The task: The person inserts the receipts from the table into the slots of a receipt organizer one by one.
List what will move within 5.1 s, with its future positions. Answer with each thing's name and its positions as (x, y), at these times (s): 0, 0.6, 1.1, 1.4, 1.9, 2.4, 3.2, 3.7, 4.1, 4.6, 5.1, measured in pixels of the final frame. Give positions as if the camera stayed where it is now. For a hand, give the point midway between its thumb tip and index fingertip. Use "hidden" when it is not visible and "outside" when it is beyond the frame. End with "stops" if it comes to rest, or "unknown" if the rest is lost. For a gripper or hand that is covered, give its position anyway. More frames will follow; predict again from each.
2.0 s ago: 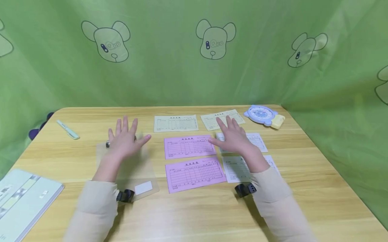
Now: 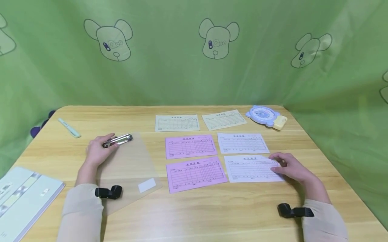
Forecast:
clear clipboard with metal clip: (127, 171) (128, 173) (128, 173) (129, 174) (129, 175) (129, 175) (129, 180) (129, 180) (129, 176) stops
white receipt: (253, 168) (256, 169) (258, 169) (256, 165) (227, 148) (187, 143) (146, 157) (135, 161) (129, 157) (134, 153) (151, 145)
right hand: (278, 163) (280, 160) (285, 162) (284, 156) (257, 142) (219, 136) (177, 147) (167, 149) (161, 147) (167, 143) (183, 137)

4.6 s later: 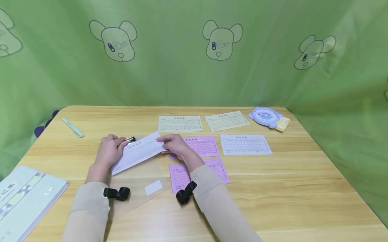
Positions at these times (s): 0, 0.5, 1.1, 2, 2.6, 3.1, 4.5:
white receipt: (138, 153) (155, 146) (155, 145) (126, 153) stops
right hand: (170, 144) (186, 138) (186, 137) (158, 144) (154, 145) (155, 145) (214, 142)

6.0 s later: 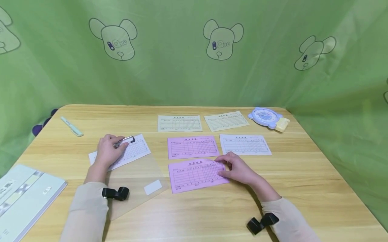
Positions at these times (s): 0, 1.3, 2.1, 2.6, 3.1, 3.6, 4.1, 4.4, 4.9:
pink receipt: (198, 174) (199, 166) (159, 151) (139, 158) (128, 159) (125, 157) (124, 153) stops
right hand: (225, 166) (230, 154) (188, 143) (173, 147) (160, 151) (158, 151) (155, 148) stops

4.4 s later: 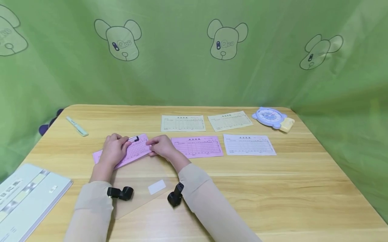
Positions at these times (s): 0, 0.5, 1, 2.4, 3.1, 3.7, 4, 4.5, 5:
right hand: (159, 147) (159, 147) (169, 149) (266, 130) (278, 139) (272, 140) (273, 141) (277, 140) (284, 144)

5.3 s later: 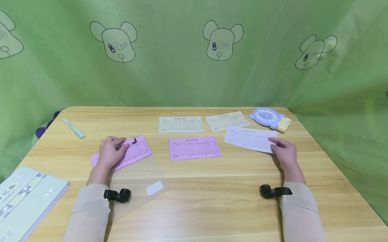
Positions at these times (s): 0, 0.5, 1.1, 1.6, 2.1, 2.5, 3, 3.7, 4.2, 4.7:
clear clipboard with metal clip: (133, 175) (133, 176) (133, 176) (134, 176) (133, 176) (135, 184) (135, 182) (134, 179) stops
white receipt: (251, 140) (245, 133) (216, 135) (184, 139) (162, 153) (149, 159) (138, 164) (131, 163) (130, 161) (126, 155)
right hand: (280, 141) (273, 138) (246, 137) (218, 136) (195, 145) (184, 148) (171, 152) (160, 153) (159, 153) (157, 149)

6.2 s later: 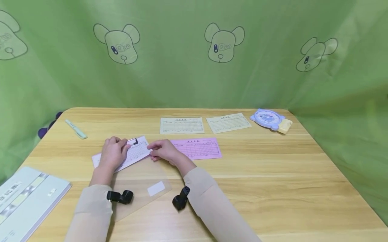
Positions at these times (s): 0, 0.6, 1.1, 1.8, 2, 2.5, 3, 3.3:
right hand: (159, 151) (173, 150) (205, 140) (228, 140) (225, 143) (223, 145) stops

